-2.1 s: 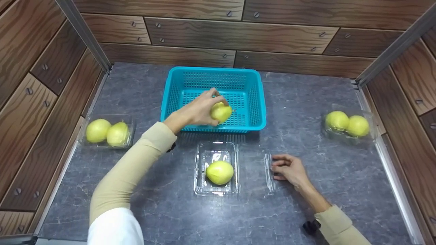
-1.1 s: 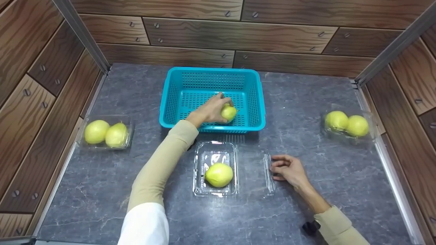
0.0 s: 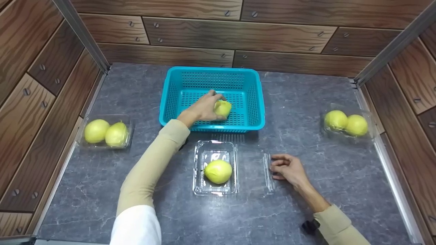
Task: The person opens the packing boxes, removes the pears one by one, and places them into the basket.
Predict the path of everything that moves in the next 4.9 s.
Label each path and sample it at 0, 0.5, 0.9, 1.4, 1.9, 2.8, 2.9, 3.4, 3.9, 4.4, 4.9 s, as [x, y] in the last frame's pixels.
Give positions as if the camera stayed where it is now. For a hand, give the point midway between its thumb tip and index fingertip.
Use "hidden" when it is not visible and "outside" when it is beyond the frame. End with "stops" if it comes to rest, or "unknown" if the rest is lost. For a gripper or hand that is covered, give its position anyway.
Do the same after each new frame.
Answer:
yellow pear: [218, 171] [218, 171] [218, 171] [218, 171] [218, 171] [219, 174] [220, 175] [221, 175] [222, 173] [224, 159] [224, 132]
left hand: [233, 114] [232, 119] [232, 133] [230, 151] [231, 168] [230, 179] [230, 179] [231, 180] [231, 178] [234, 165] [233, 139]

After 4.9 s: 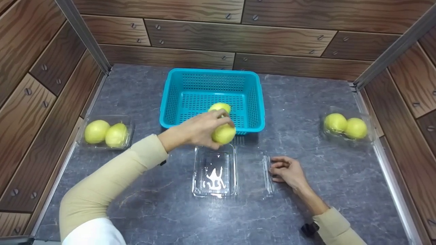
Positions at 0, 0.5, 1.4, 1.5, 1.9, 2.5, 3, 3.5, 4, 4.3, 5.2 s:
yellow pear: [223, 133] [218, 105] [215, 89] [215, 89] [213, 94] [211, 98] [206, 99] stops
left hand: [233, 141] [228, 113] [226, 94] [225, 94] [223, 97] [220, 97] [219, 96] [219, 108] [215, 129] [212, 140] [223, 149]

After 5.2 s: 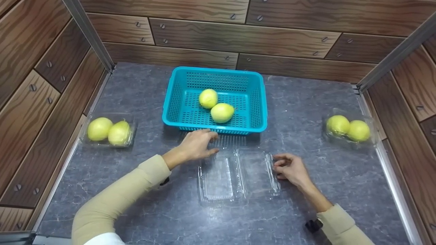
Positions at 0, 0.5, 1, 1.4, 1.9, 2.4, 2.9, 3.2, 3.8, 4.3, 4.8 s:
open clear plastic clamshell box: [239, 175] [240, 176] [245, 178] [252, 175] [259, 170] [267, 168] [273, 164] [274, 163] [277, 158] [283, 153] [288, 146]
left hand: [225, 149] [222, 154] [226, 158] [231, 159] [238, 158] [245, 158] [252, 159] [253, 159] [248, 157] [232, 149] [211, 137]
right hand: [278, 164] [278, 164] [281, 161] [285, 158] [281, 168] [261, 178] [252, 182] [254, 182] [262, 183] [272, 180] [280, 175]

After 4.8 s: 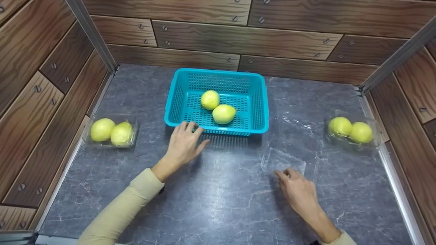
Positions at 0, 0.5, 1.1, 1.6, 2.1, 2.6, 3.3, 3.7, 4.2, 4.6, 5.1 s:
open clear plastic clamshell box: [290, 148] [291, 141] [288, 132] [284, 122] [282, 115] [282, 110] stops
left hand: [212, 138] [202, 130] stops
right hand: [282, 177] [287, 170] [290, 161] [288, 152] [287, 143] [285, 136] [290, 132] [308, 131] [328, 133] [339, 136] [349, 138]

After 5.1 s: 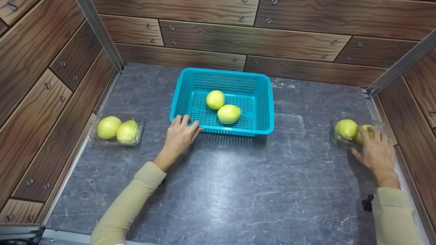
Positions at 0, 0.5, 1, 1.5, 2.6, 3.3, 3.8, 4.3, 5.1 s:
closed clear box with two pears: [358, 133] [358, 133] [357, 135] [353, 140] [341, 156] [329, 160] [319, 162] [307, 163] [293, 165]
right hand: [356, 141] [356, 142] [356, 144] [353, 150] [341, 168] [328, 171] [318, 172] [306, 175] [292, 179]

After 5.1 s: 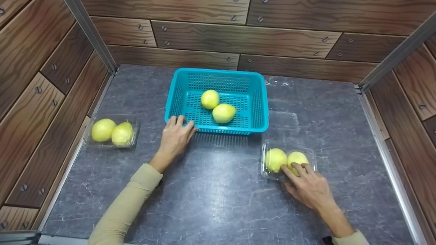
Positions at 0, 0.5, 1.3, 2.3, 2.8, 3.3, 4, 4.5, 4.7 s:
closed clear box with two pears: [288, 162] [280, 164] [267, 167] [249, 170] stops
left hand: [202, 129] [201, 130] [202, 129] [201, 129] [203, 132] [212, 150] [219, 167] [227, 174] [228, 174]
right hand: [288, 175] [281, 177] [267, 181] [251, 184] [247, 186] [260, 182] [266, 176] [265, 179] [265, 180]

